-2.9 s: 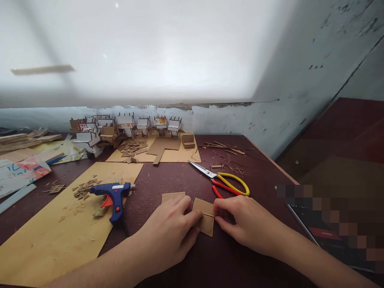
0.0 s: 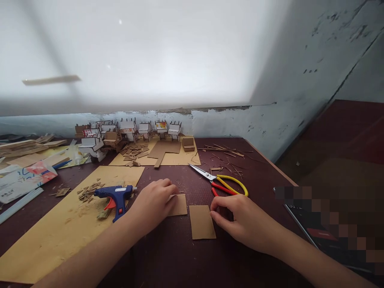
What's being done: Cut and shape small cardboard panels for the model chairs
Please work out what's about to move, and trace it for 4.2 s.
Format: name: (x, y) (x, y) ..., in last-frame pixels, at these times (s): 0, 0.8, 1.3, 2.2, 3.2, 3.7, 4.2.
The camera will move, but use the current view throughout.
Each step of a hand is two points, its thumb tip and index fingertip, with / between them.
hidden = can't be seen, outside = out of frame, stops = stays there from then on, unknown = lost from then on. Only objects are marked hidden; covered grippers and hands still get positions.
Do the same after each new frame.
scissors with red and yellow handles: (217, 180) (217, 180) (217, 181) (223, 173) (217, 190) (216, 189) (214, 185)
thin wooden stick: (179, 193) (179, 193) (212, 232) (213, 227) (209, 223) (206, 222) (208, 219)
left hand: (175, 193)/(176, 198) (175, 188)/(173, 194) (204, 227)/(202, 232) (206, 225)/(205, 232) (205, 225)/(209, 229) (202, 222)/(202, 228) (201, 218)/(200, 226)
right hand: (212, 212)/(214, 220) (213, 215)/(213, 222) (215, 193)/(218, 180) (232, 175)/(224, 173) (218, 211)/(216, 202) (216, 210)/(209, 192) (212, 206)/(208, 192)

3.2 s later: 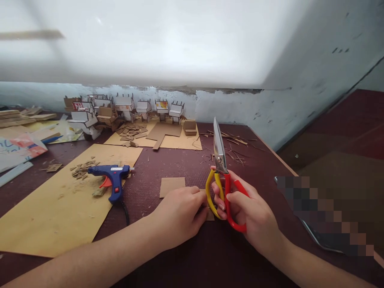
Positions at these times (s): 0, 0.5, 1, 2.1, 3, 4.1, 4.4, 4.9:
scissors with red and yellow handles: (223, 174) (222, 173) (220, 170) (221, 177) (220, 173) (219, 169) (219, 166) (230, 154)
small brown cardboard panel: (208, 208) (206, 209) (206, 208) (205, 208) (205, 207) (203, 206) stops
thin wooden stick: (208, 206) (206, 204) (207, 202) hidden hidden hidden hidden (202, 193)
left hand: (204, 207)/(207, 211) (201, 204)/(200, 210) (200, 201)/(199, 208) (200, 200)/(199, 206) (200, 197)/(199, 201) (199, 198)/(200, 197) (201, 191)/(202, 194) (199, 190)/(196, 198)
right hand: (221, 196)/(220, 186) (219, 194)/(213, 177) (215, 190)/(211, 176) (218, 198)/(216, 186) (216, 194)/(210, 170) (213, 190)/(210, 175) (212, 186)/(211, 169) (227, 170)/(223, 151)

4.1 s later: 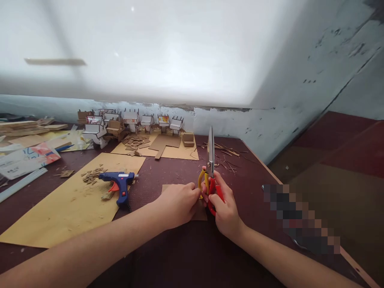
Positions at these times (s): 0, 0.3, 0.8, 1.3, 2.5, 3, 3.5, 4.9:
scissors with red and yellow handles: (211, 176) (211, 174) (221, 164) (213, 173) (208, 173) (208, 170) (226, 160) (209, 165)
left hand: (195, 202)/(196, 202) (197, 197)/(198, 200) (196, 195)/(193, 202) (197, 199)/(196, 205) (192, 195)/(191, 202) (192, 194)/(194, 201) (196, 193)/(194, 200) (195, 190)/(197, 196)
right hand: (207, 194)/(204, 181) (207, 191)/(206, 177) (218, 177)/(215, 161) (212, 188)/(211, 179) (205, 190)/(205, 184) (203, 187)/(201, 169) (218, 178)/(219, 158) (204, 182)/(203, 168)

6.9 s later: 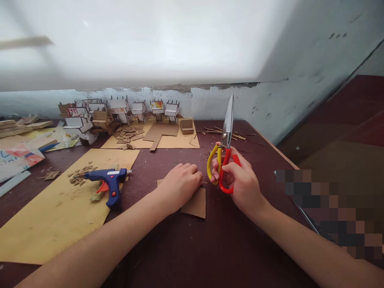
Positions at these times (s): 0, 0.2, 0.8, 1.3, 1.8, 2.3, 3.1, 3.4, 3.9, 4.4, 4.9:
scissors with red and yellow handles: (226, 147) (225, 147) (218, 159) (215, 169) (214, 161) (215, 161) (217, 162) (223, 156) (216, 161) (216, 161) (223, 158)
small brown cardboard panel: (194, 203) (194, 203) (198, 206) (198, 207) (197, 205) (196, 204) (196, 201) (201, 197) stops
thin wooden stick: (204, 183) (202, 179) (203, 199) (202, 198) (200, 196) (199, 195) (201, 196) (205, 191) (205, 192) stops
left hand: (202, 181)/(196, 184) (199, 179)/(195, 181) (201, 195)/(197, 200) (200, 195)/(197, 200) (194, 194)/(199, 199) (195, 215)/(197, 203) (195, 214)/(202, 202) (202, 210)/(202, 201) (203, 209)/(205, 198) (205, 208)/(208, 202) (205, 204)/(207, 204)
right hand: (220, 167)/(219, 148) (220, 168)/(219, 147) (217, 179)/(217, 171) (211, 192)/(210, 178) (210, 181)/(206, 161) (211, 184)/(207, 161) (215, 182)/(211, 166) (219, 177)/(218, 164) (212, 181)/(210, 169) (216, 184)/(209, 163) (221, 178)/(218, 166)

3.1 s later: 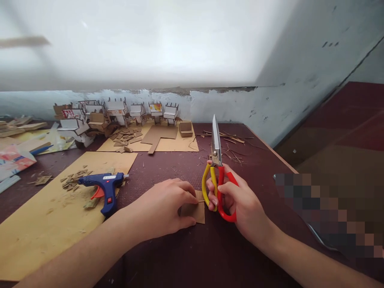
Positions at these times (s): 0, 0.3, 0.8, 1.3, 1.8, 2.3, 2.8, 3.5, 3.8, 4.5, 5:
scissors with red and yellow handles: (218, 166) (223, 161) (216, 166) (216, 166) (224, 162) (221, 165) (219, 166) (218, 173) (233, 164) (219, 171) (221, 169)
small brown cardboard panel: (196, 207) (200, 203) (201, 203) (202, 202) (202, 203) (201, 205) (201, 203) (204, 202) (204, 202) stops
left hand: (194, 221)/(201, 208) (202, 216)/(202, 206) (203, 215)/(204, 203) (205, 214)/(208, 208) (205, 211)/(207, 210) (193, 202)/(210, 206) (203, 216)/(208, 209) (204, 205)/(206, 212) (204, 206)/(198, 215) (206, 206)/(204, 212) (205, 206)/(207, 211)
right hand: (216, 188)/(211, 170) (220, 182)/(218, 168) (212, 187)/(210, 174) (217, 190)/(209, 168) (222, 184)/(219, 171) (218, 185)/(214, 169) (217, 190)/(210, 168) (222, 199)/(213, 183) (231, 190)/(223, 167) (218, 195)/(216, 186) (216, 193)/(211, 168)

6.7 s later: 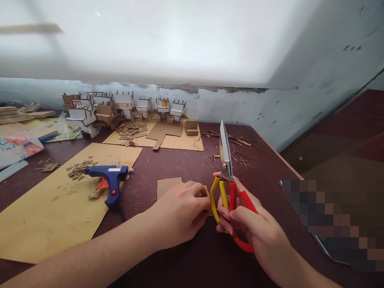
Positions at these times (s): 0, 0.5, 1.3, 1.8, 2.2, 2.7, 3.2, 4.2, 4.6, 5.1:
scissors with red and yellow handles: (228, 180) (244, 169) (231, 176) (224, 180) (241, 158) (221, 177) (222, 176) (220, 175) stops
thin wooden stick: (211, 209) (215, 209) (211, 213) (214, 214) (216, 215) (216, 216) (218, 214) hidden hidden hidden
left hand: (207, 213)/(214, 215) (206, 212)/(207, 220) (207, 214)/(214, 220) (208, 219)/(218, 223) (205, 212)/(206, 219) (204, 200)/(202, 209) (200, 198)/(199, 203) (160, 158)/(160, 161) (105, 142)/(108, 147) (42, 168)/(44, 168)
right hand: (224, 206)/(218, 184) (239, 195)/(231, 166) (225, 206)/(220, 173) (223, 208)/(214, 181) (235, 179)/(232, 158) (222, 192)/(221, 185) (227, 216)/(229, 223) (230, 183)/(227, 177) (228, 182)/(226, 175) (227, 180)/(225, 173)

